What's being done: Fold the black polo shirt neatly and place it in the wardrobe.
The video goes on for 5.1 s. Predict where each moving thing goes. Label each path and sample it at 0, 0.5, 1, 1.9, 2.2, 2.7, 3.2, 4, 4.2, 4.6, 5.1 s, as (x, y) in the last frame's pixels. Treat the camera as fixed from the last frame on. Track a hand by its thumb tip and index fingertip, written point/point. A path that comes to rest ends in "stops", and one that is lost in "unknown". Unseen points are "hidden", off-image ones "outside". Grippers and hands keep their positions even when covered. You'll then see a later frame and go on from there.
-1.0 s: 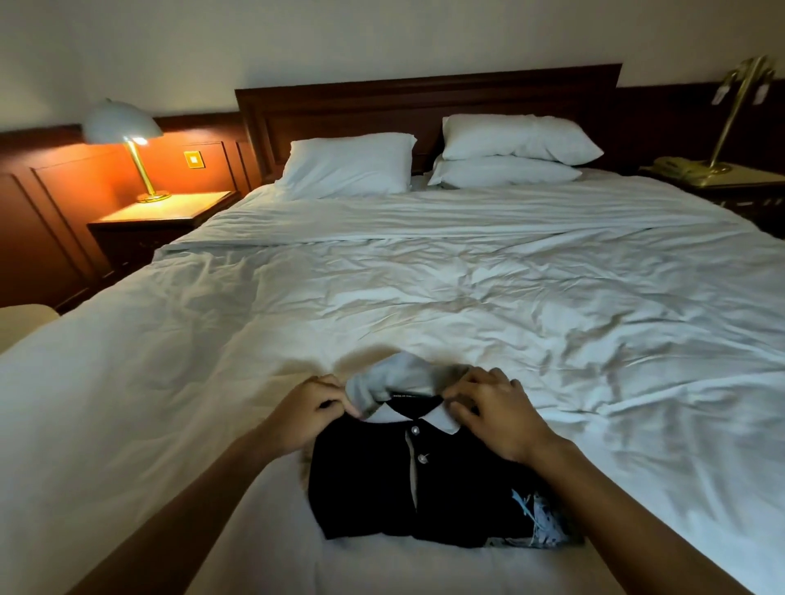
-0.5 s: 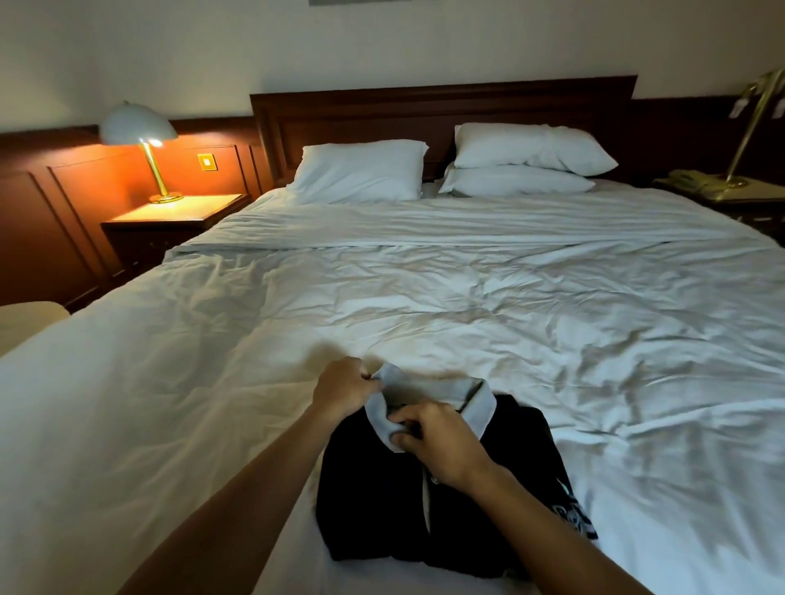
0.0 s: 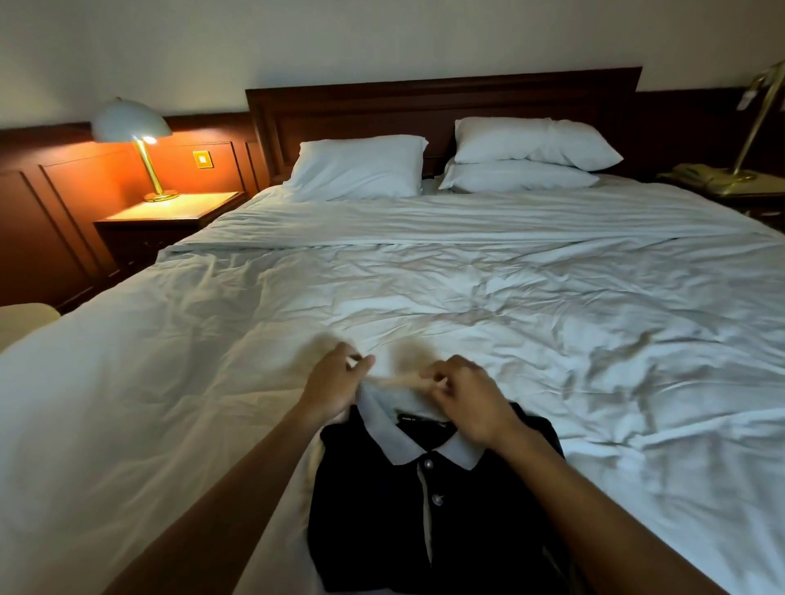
black polo shirt with grey collar: (432, 505) (439, 501) (441, 497) (443, 513) (445, 514) (443, 524) (440, 516) (440, 507) (441, 508) (439, 499) (439, 507)
left hand: (373, 361)/(360, 370) (374, 393)/(360, 404) (371, 415)/(357, 405) (357, 511)/(331, 516) (343, 504)/(343, 505) (333, 506)/(329, 532) (335, 458)/(304, 443) (357, 404)/(342, 428) (363, 423)/(329, 433) (376, 399)/(355, 371) (388, 459)/(360, 407)
right hand: (427, 388)/(420, 379) (446, 385)/(479, 398) (482, 405)/(487, 406) (557, 544)/(581, 521) (580, 542)/(576, 512) (576, 565)/(570, 544) (568, 515)/(568, 507) (498, 413)/(511, 411) (503, 406)/(522, 411) (492, 392)/(500, 367) (492, 472)/(507, 423)

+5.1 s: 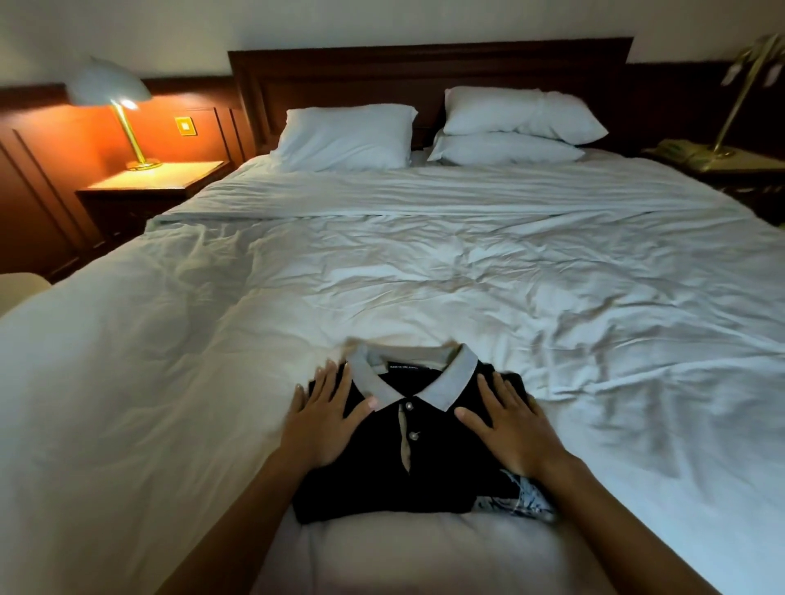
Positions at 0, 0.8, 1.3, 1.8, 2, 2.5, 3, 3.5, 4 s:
black polo shirt with grey collar: (417, 442) (415, 436) outside hidden hidden hidden hidden hidden hidden
left hand: (373, 402)/(348, 361) (369, 363)/(355, 365) unknown
right hand: (462, 410)/(479, 373) (439, 365)/(461, 369) outside unknown

